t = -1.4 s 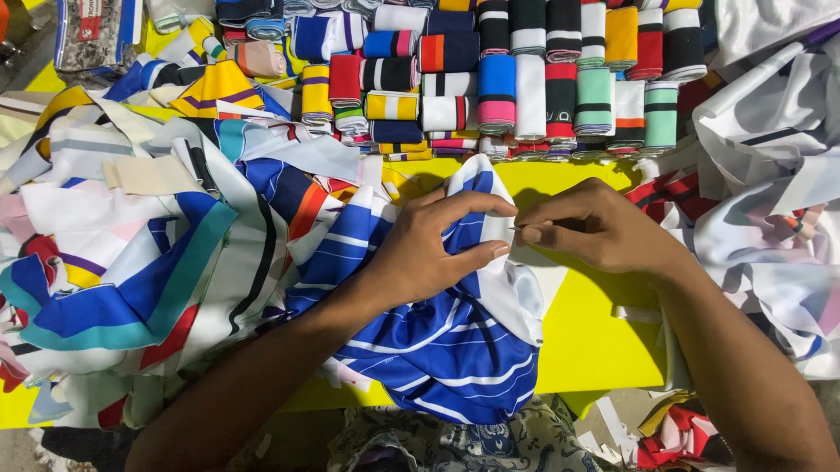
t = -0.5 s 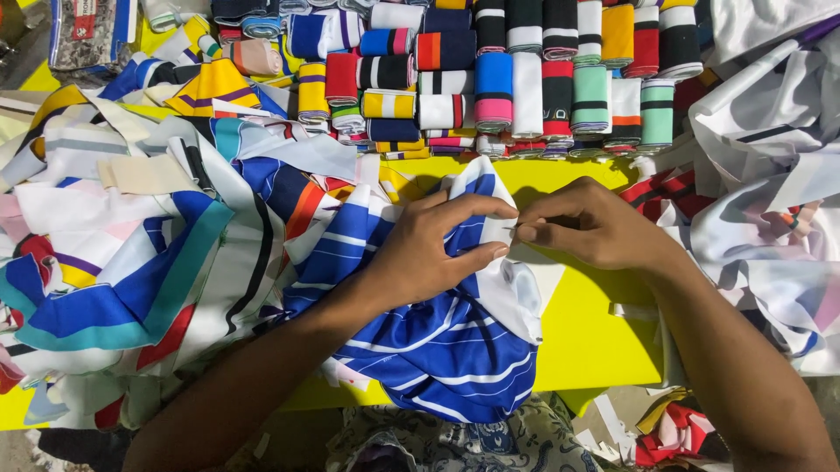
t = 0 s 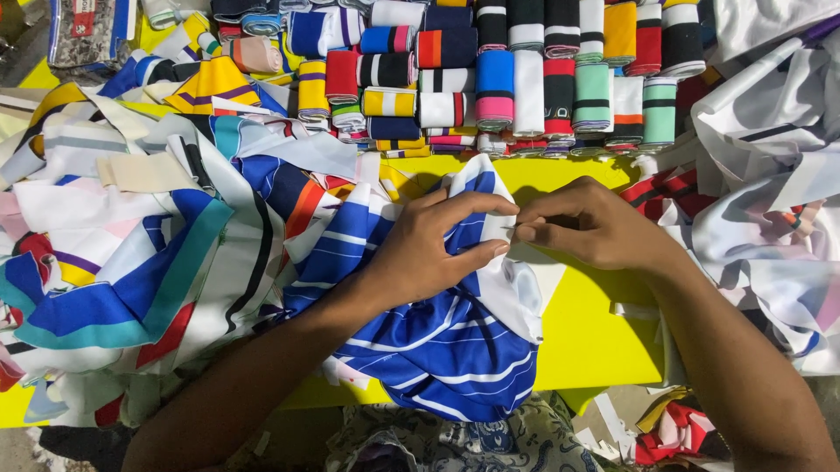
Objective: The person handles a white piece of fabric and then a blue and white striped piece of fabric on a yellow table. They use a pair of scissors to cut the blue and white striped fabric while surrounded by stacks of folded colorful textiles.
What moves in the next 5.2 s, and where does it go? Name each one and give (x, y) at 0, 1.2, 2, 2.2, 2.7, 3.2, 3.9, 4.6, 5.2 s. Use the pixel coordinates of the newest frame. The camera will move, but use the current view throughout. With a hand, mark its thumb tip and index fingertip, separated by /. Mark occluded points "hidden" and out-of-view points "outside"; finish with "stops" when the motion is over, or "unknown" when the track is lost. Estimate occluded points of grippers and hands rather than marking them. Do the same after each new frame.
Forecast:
small red-handled scissors: (524, 224) (533, 227) (537, 214) stops
left hand: (505, 244)/(515, 207) (502, 240)/(511, 214) (494, 228)/(501, 201) (495, 229)/(501, 200) (495, 230)/(503, 202) (496, 230)/(505, 201) stops
right hand: (525, 225)/(501, 237) (537, 225)/(513, 236) (544, 217)/(516, 217) (543, 218)/(515, 221) (536, 219)/(509, 221) (537, 218)/(509, 216) (537, 215)/(509, 216) (540, 218)/(514, 219) (522, 223)/(505, 230)

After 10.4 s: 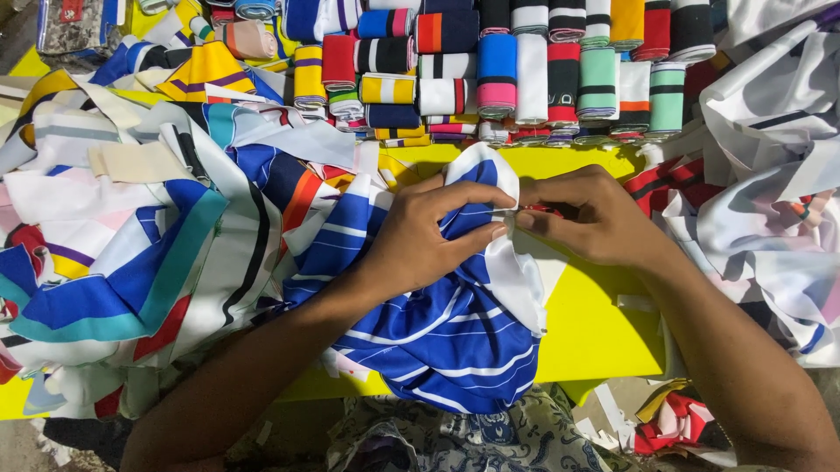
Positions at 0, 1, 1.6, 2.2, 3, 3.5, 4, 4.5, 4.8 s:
left hand: (501, 227)/(512, 203) (501, 227)/(510, 197) (502, 227)/(512, 197) (503, 228)/(512, 198) (501, 228)/(509, 199) (487, 215)/(506, 186) (480, 212)/(495, 202) (474, 202)/(496, 199) (477, 209)/(499, 207)
right hand: (521, 214)/(492, 207) (533, 208)/(503, 207) (522, 214)/(498, 214) (524, 216)/(499, 216) (526, 215)/(501, 210) (542, 210)/(513, 208) (541, 214)/(514, 208) (539, 216)/(512, 207) (537, 220)/(511, 210)

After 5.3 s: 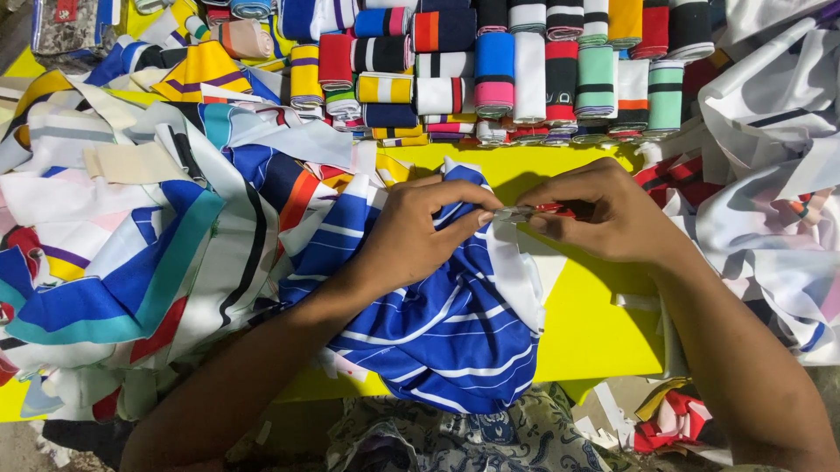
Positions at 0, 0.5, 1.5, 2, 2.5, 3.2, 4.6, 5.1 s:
left hand: (484, 211)/(500, 205) (489, 213)/(503, 203) (495, 209)/(507, 191) stops
right hand: (537, 217)/(509, 210) (532, 219)/(506, 211) (530, 216)/(504, 208) (537, 211)/(512, 202) (530, 205)/(502, 199) (525, 205)/(500, 199) (520, 203)/(492, 197) (520, 204)/(493, 195)

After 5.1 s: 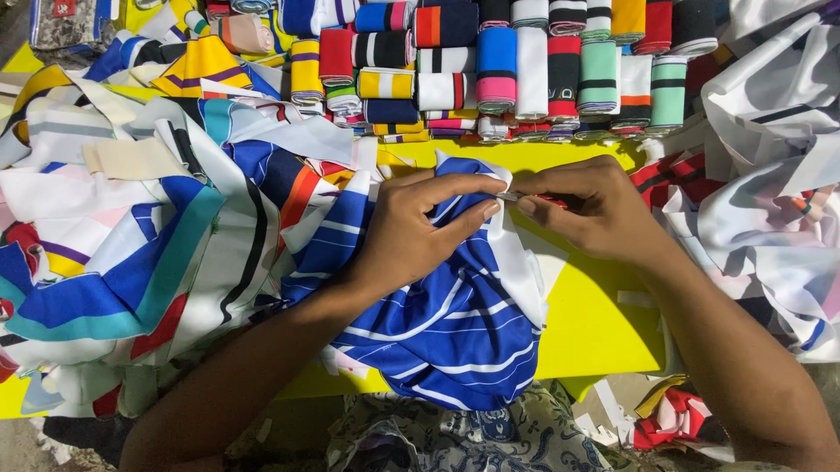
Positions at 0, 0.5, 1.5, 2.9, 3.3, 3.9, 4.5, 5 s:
left hand: (495, 202)/(508, 183) (494, 202)/(508, 183) (496, 204)/(507, 183) (498, 205)/(507, 182) (496, 204)/(508, 183) (473, 197)/(503, 174) (488, 198)/(496, 183) (492, 198)/(497, 179)

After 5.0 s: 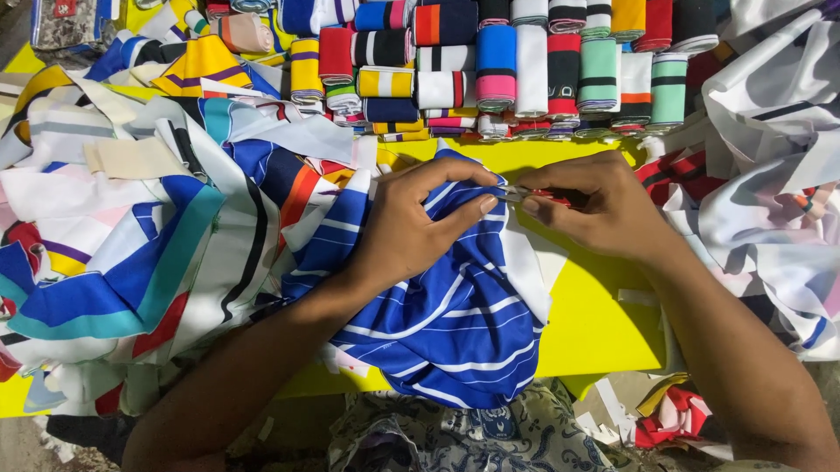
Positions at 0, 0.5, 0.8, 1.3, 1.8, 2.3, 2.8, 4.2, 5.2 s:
left hand: (492, 196)/(497, 177) (493, 202)/(502, 183) (496, 206)/(504, 188) (496, 209)/(507, 189) (495, 206)/(506, 187) (495, 205)/(506, 185) (498, 209)/(510, 191) (500, 213)/(510, 191) (478, 191)/(502, 172)
right hand: (526, 201)/(502, 188) (528, 203)/(503, 190) (529, 202)/(503, 193) (528, 200)/(503, 191) (530, 201)/(505, 190) (527, 202)/(503, 187) (521, 202)/(498, 191) (519, 206)/(503, 200) (540, 196)/(517, 200)

